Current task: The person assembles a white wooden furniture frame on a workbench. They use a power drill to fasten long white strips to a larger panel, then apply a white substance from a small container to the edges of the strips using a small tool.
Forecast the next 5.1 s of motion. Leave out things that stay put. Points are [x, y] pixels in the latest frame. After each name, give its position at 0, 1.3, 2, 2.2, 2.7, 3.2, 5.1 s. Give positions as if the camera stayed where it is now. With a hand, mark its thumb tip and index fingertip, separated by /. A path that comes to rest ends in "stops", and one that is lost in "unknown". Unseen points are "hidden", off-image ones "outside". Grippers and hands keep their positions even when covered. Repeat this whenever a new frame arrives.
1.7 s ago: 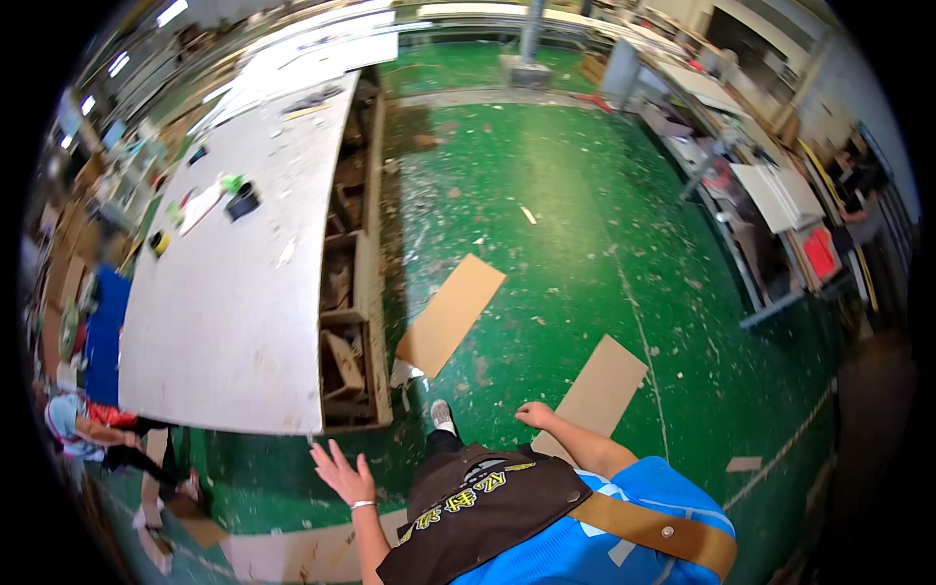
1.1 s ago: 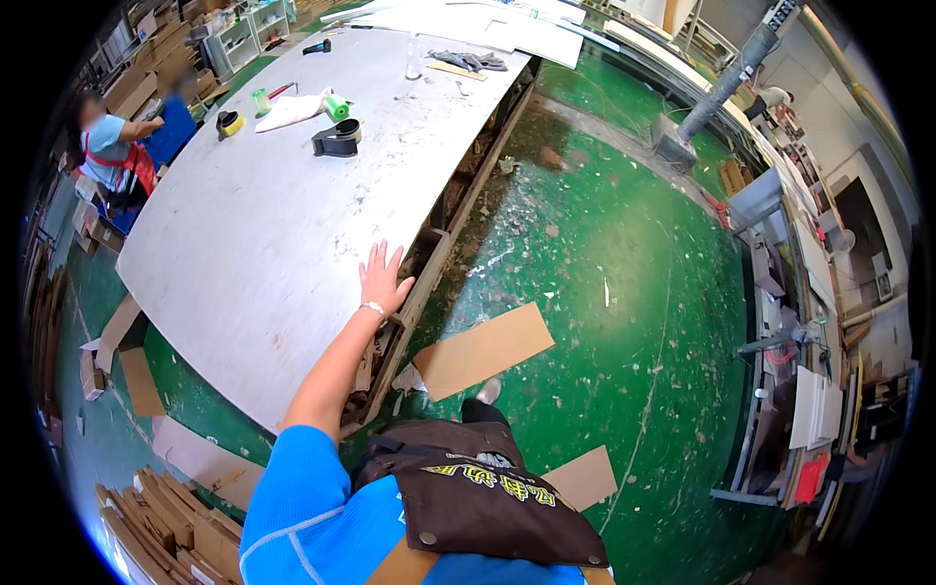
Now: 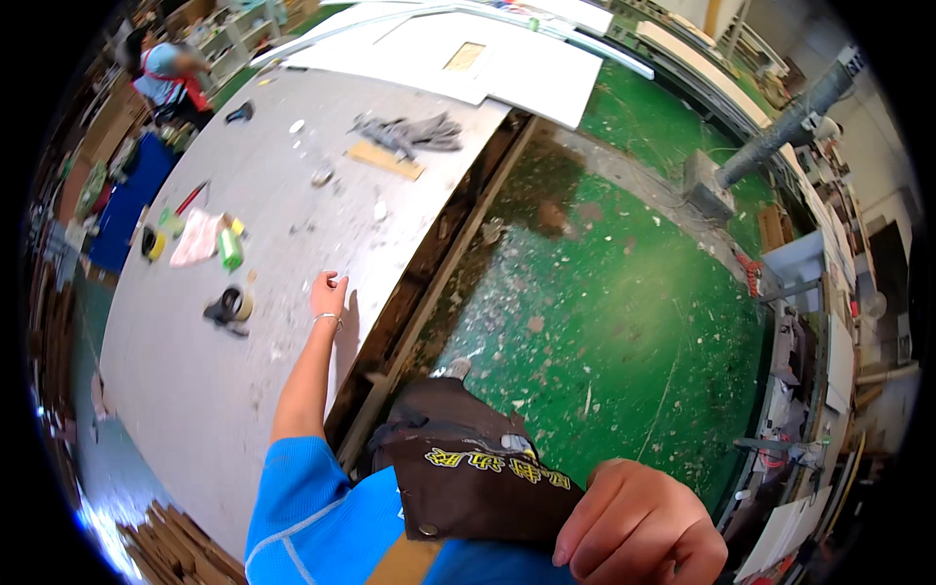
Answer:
small scraper blade with taped handle: hidden [481, 109] [663, 85] [659, 84] [638, 78] [631, 82] [668, 94]
left hand: [343, 280]/[332, 275] [492, 113]/[486, 118] [663, 86]/[663, 89] [657, 86]/[655, 88] [630, 79]/[627, 81] [629, 84]/[624, 88] [671, 100]/[671, 101]
right hand: outside [742, 91]/[733, 89] [665, 90]/[662, 89] [662, 84]/[658, 83] [642, 84]/[637, 74] [637, 87]/[628, 75] [767, 110]/[772, 116]

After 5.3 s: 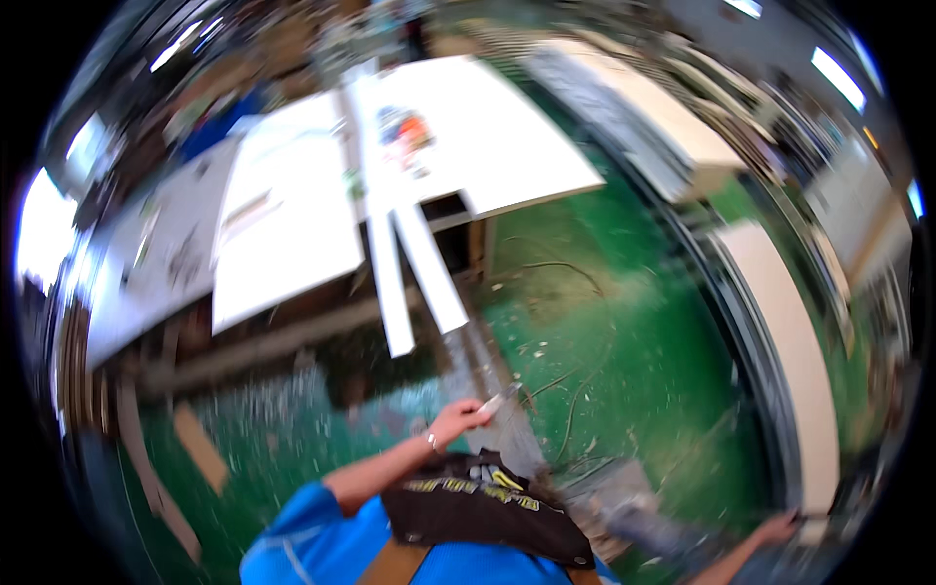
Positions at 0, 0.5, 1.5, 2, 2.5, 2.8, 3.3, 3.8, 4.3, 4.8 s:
small scraper blade with taped handle: [497, 401] [504, 380] [464, 362] [485, 356] [498, 349] [370, 342] [256, 407] [267, 414] [274, 395] [276, 421]
green air blow gun with hose: hidden hidden [815, 517] [832, 518] [516, 385] [386, 378] [322, 244] [273, 285] [269, 312] [224, 219]
long white wooden strip: [412, 227] [412, 227] [412, 227] [412, 227] [412, 227] [378, 221] [384, 199] stops
left hand: [487, 415]/[487, 419] [496, 395]/[498, 395] [454, 374]/[457, 375] [472, 375]/[475, 374] [488, 370]/[492, 369] [371, 359]/[377, 357] [261, 415]/[265, 410] [272, 420]/[276, 417] [280, 402]/[284, 399] [282, 426]/[286, 423]

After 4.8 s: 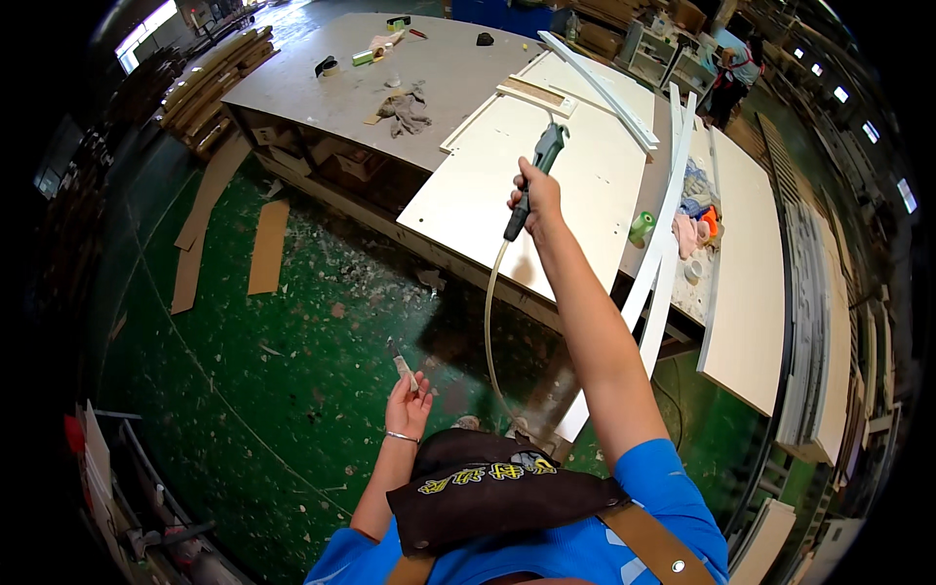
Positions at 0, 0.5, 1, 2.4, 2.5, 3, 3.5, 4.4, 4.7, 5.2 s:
small scraper blade with taped handle: [402, 366] [392, 366] [435, 353] [546, 360] [544, 359] [508, 344] [524, 340] [415, 340] [340, 317] [302, 292]
green air blow gun with hose: [546, 154] [497, 245] [706, 431] [663, 367] [626, 382] [679, 435] [755, 436] [575, 307] [513, 237] [352, 116]
left hand: [405, 377]/[409, 375] [394, 379]/[399, 377] [435, 364]/[440, 365] [539, 373]/[545, 375] [538, 371]/[543, 372] [508, 357]/[511, 357] [519, 352]/[524, 356] [413, 348]/[418, 350] [342, 326]/[346, 327] [304, 299]/[308, 299]
right hand: [519, 162]/[519, 178] [478, 275]/[482, 282] [684, 445]/[681, 448] [636, 387]/[636, 391] [626, 404]/[627, 406] [661, 452]/[660, 455] [739, 438]/[737, 444] [557, 334]/[559, 340] [485, 259]/[486, 269] [338, 139]/[345, 147]

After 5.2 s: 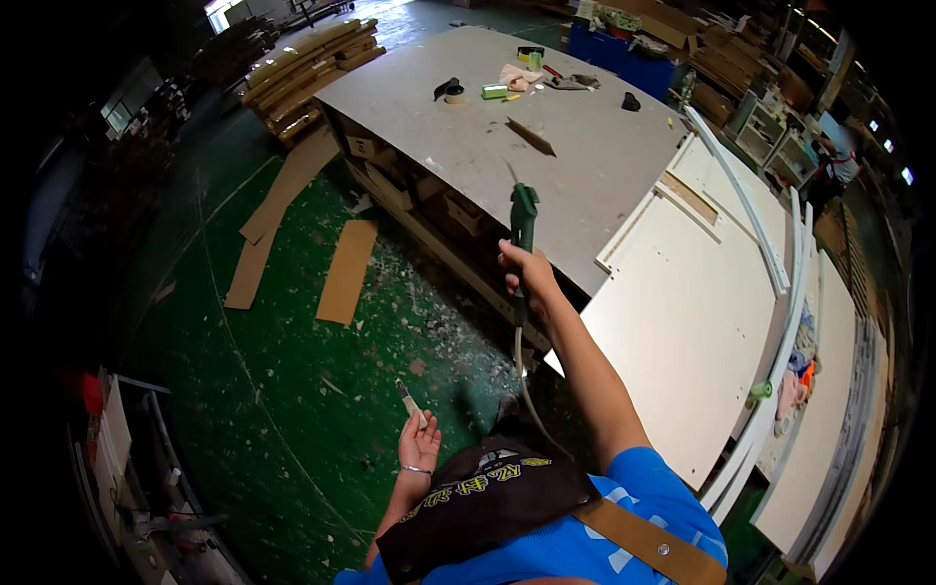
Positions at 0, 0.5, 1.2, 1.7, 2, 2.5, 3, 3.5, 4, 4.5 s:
small scraper blade with taped handle: [411, 404] [391, 340] [529, 169] [500, 181] [488, 177] [498, 187] [555, 288] [606, 414] [681, 540] outside
green air blow gun with hose: [522, 219] [476, 229] [570, 321] [531, 228] [490, 205] [569, 395] [490, 479] [486, 521] [505, 582] outside
left hand: [413, 414]/[418, 412] [392, 351]/[396, 352] [520, 174]/[516, 172] [494, 192]/[492, 197] [483, 188]/[486, 194] [488, 196]/[488, 200] [537, 289]/[537, 293] [590, 406]/[587, 406] [668, 523]/[665, 523] outside
right hand: [500, 250]/[505, 260] [469, 260]/[476, 263] [547, 336]/[550, 338] [520, 238]/[526, 244] [484, 214]/[489, 217] [553, 372]/[550, 381] [478, 469]/[478, 477] [464, 530]/[472, 538] outside outside

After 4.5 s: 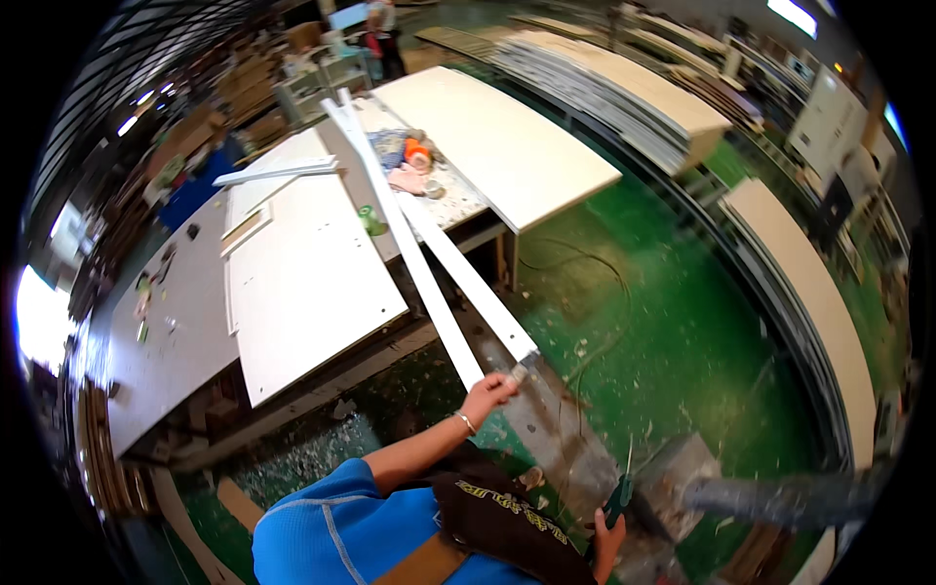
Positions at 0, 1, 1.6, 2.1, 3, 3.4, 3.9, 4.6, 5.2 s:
small scraper blade with taped handle: [521, 370] [530, 350] [595, 373] [502, 429] [283, 345] [252, 315] stops
green air blow gun with hose: [617, 500] [812, 482] hidden hidden hidden hidden hidden hidden hidden
black handheld barcode scanner: [193, 230] [193, 230] [193, 230] [193, 230] [193, 230] [193, 230] [193, 230] [192, 262] [260, 231]
left hand: [511, 385]/[511, 388] [518, 364]/[519, 364] [586, 391]/[586, 393] [502, 444]/[505, 440] [263, 455]/[268, 452] [208, 401]/[207, 395] [183, 276]/[178, 266] [192, 268]/[189, 259] [210, 285]/[210, 278]
right hand: [600, 511]/[604, 511] [801, 472]/[795, 472] [851, 416]/[857, 416] [646, 415]/[655, 402] [286, 354]/[289, 360] [277, 307]/[283, 290] [296, 314]/[299, 297] [285, 304]/[286, 287] [251, 241]/[258, 245]

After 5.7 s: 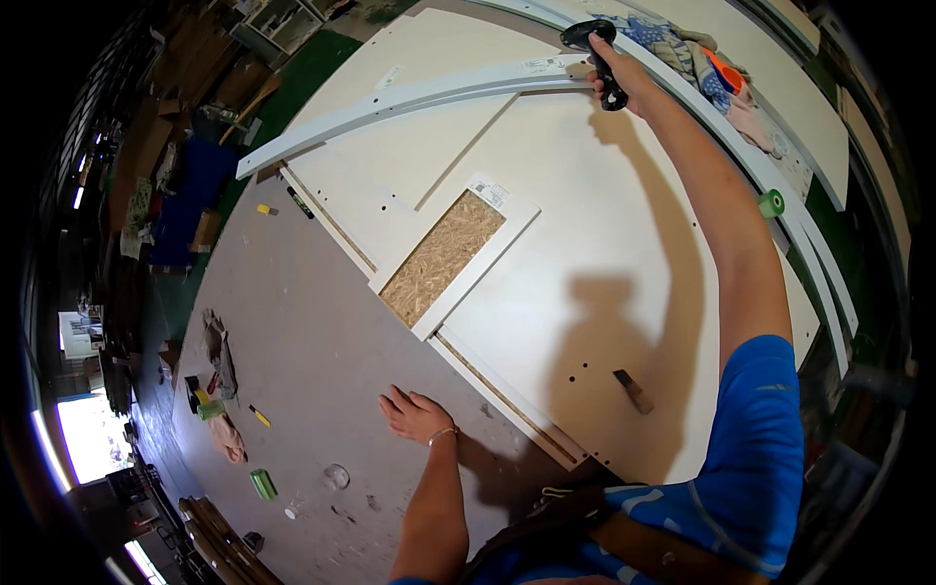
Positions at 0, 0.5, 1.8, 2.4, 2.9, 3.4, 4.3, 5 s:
black handheld barcode scanner: [597, 47] [586, 49] [592, 51] [588, 54] [522, 43] [498, 93] [545, 81] [713, 247]
shorter white strip with label and holes: [409, 97] [409, 97] [409, 97] [409, 97] [413, 94] [419, 107] [426, 204] [426, 204]
shorter white strip with label and holes: [415, 108] [415, 108] [415, 108] [415, 108] [415, 108] [408, 107] [395, 105] [473, 251]
right hand: [590, 37]/[591, 64] [581, 37]/[582, 64] [588, 42]/[583, 65] [593, 39]/[580, 57] [522, 71]/[529, 56] [521, 115]/[512, 83] [566, 107]/[556, 66] [708, 281]/[725, 244]

